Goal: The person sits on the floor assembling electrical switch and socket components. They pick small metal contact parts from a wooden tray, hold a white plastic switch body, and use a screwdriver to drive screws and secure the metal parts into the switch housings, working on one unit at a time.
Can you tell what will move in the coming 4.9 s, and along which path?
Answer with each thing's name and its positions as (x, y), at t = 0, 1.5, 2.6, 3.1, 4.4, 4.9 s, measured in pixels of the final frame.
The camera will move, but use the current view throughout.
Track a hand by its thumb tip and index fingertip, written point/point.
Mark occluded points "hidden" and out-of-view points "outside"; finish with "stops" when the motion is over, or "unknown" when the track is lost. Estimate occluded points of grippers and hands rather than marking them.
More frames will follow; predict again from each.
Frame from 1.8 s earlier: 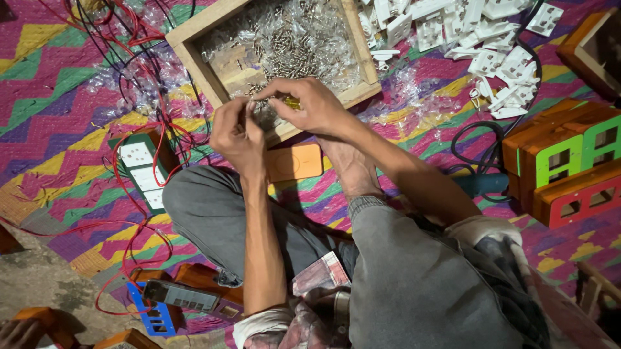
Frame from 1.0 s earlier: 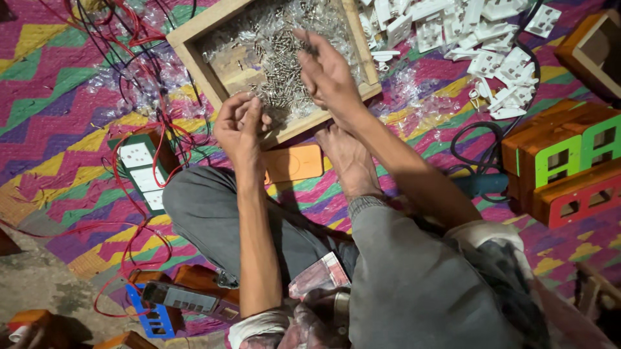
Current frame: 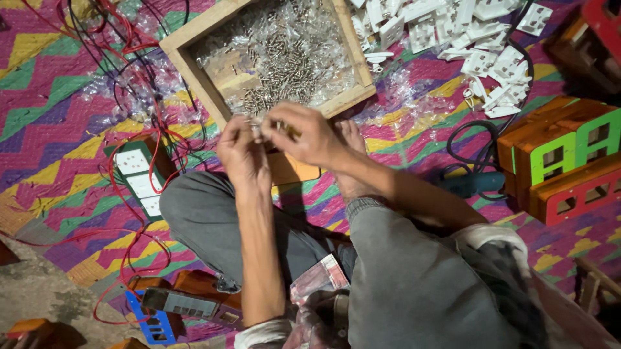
yellow-handled screwdriver: (282, 127) (433, 57) (319, 52) (297, 83) (288, 102) (286, 102)
left hand: (241, 120)/(238, 116) (180, 115)/(178, 116) (205, 107)/(180, 101) (268, 103)/(264, 97) (248, 103)/(247, 97) (254, 105)/(252, 96)
right hand: (270, 135)/(269, 124) (409, 41)/(428, 37) (287, 54)/(297, 48) (274, 95)/(275, 88) (271, 102)/(262, 92) (265, 91)/(264, 90)

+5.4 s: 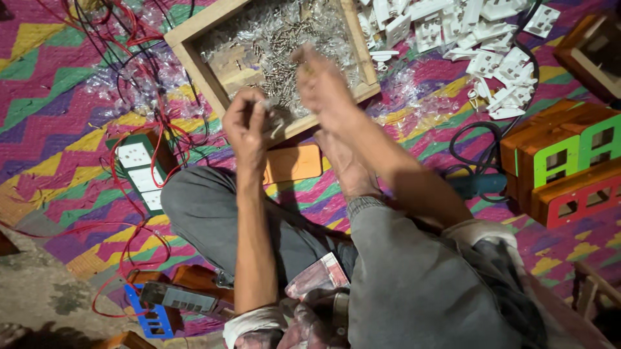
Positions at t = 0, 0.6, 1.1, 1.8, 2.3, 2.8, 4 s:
yellow-handled screwdriver: (306, 66) (297, 93) (290, 108) (300, 108) (299, 104) (447, 20) (325, 61)
small metal contact part: (268, 107) (266, 102) (270, 103) (283, 115) (280, 108) (286, 127) hidden
left hand: (261, 101)/(263, 102) (266, 105)/(264, 106) (269, 106)/(271, 105) (283, 109)/(291, 106) (275, 102)/(282, 109) (279, 120)/(281, 120) (176, 123)/(142, 127)
right hand: (307, 47)/(291, 64) (273, 103)/(272, 95) (284, 111)/(284, 97) (292, 109)/(290, 92) (292, 107)/(292, 91) (425, 3)/(428, 5) (304, 57)/(304, 49)

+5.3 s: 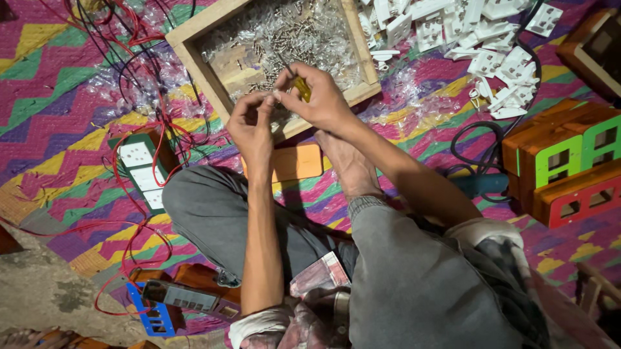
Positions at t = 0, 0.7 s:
small metal contact part: (275, 99) (251, 105)
left hand: (269, 98)/(267, 95) (246, 98)/(246, 100)
right hand: (278, 96)/(280, 88) (278, 104)/(265, 83)

